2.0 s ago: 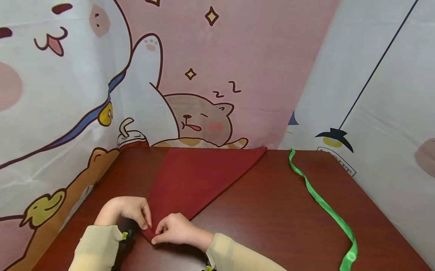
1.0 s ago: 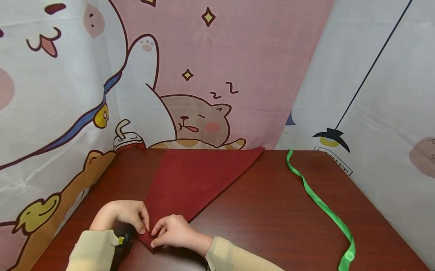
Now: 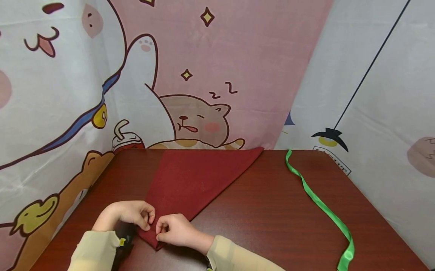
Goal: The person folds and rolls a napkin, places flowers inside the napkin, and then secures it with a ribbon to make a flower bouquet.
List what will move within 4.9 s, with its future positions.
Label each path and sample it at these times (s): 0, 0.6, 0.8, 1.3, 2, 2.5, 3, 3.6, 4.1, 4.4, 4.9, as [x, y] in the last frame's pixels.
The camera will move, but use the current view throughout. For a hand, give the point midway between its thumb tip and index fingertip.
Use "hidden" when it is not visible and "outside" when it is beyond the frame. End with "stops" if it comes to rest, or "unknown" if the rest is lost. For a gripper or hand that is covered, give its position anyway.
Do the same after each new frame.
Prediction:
left hand: [152, 228] [153, 226] [153, 225] [149, 229] [154, 226] [158, 222] [162, 217] [162, 215] [157, 216] [157, 216] [161, 211]
right hand: [162, 238] [162, 240] [162, 240] [161, 242] [164, 241] [169, 234] [172, 229] [167, 238] [169, 240] [171, 237] [176, 227]

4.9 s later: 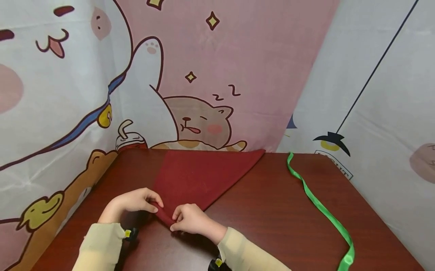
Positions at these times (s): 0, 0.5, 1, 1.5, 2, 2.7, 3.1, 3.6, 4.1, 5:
left hand: [163, 211] [167, 203] [167, 199] [167, 198] [162, 203] [167, 202] [167, 200] [170, 196] [174, 192] [176, 188]
right hand: [177, 227] [183, 225] [186, 222] [181, 229] [180, 230] [185, 229] [189, 228] [195, 221] [196, 218] [195, 216]

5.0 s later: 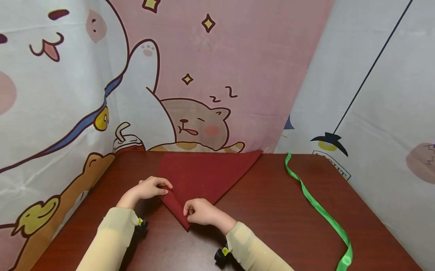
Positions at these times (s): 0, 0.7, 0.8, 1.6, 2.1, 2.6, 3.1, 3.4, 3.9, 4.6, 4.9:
dark red cloth napkin: [194, 181] [195, 180] [195, 180] [196, 179] [198, 177] [198, 177] stops
left hand: [173, 190] [169, 191] [169, 190] [171, 194] [179, 202] [186, 202] [188, 200] [189, 200] [192, 202] stops
right hand: [193, 218] [188, 226] [188, 226] [192, 221] [195, 217] [199, 216] [197, 211] [194, 216] [196, 216] [199, 215] [200, 211]

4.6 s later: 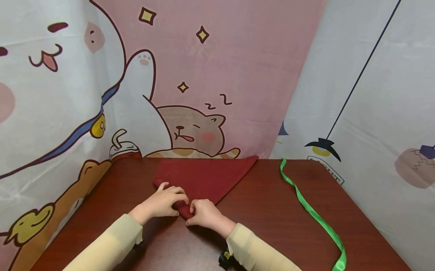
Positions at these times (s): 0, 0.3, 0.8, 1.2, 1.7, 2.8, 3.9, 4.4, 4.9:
dark red cloth napkin: [195, 180] [196, 180] [196, 180] [198, 180] [198, 179] [201, 177] stops
left hand: [187, 209] [188, 209] [189, 208] [191, 203] [190, 201] [193, 200] [196, 198] [200, 202] [198, 204]
right hand: [194, 220] [195, 217] [196, 213] [200, 210] [201, 208] [202, 210] [209, 204] stops

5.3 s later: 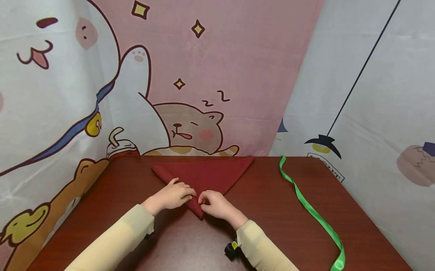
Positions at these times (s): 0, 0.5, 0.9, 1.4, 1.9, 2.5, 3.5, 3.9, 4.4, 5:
right hand: [205, 206] [202, 214] [203, 214] [205, 209] [209, 201] [207, 202] [206, 208] [207, 207] [211, 204] [214, 201]

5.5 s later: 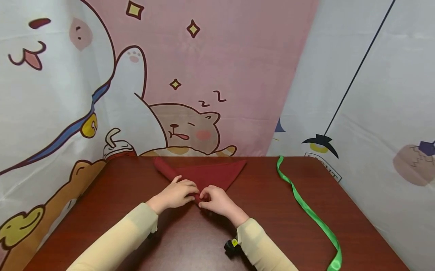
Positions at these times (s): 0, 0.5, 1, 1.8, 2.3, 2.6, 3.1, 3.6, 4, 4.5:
right hand: [205, 202] [206, 204] [210, 199] [211, 197] [208, 199] [202, 204] [202, 211] [207, 205] [212, 200] [211, 199]

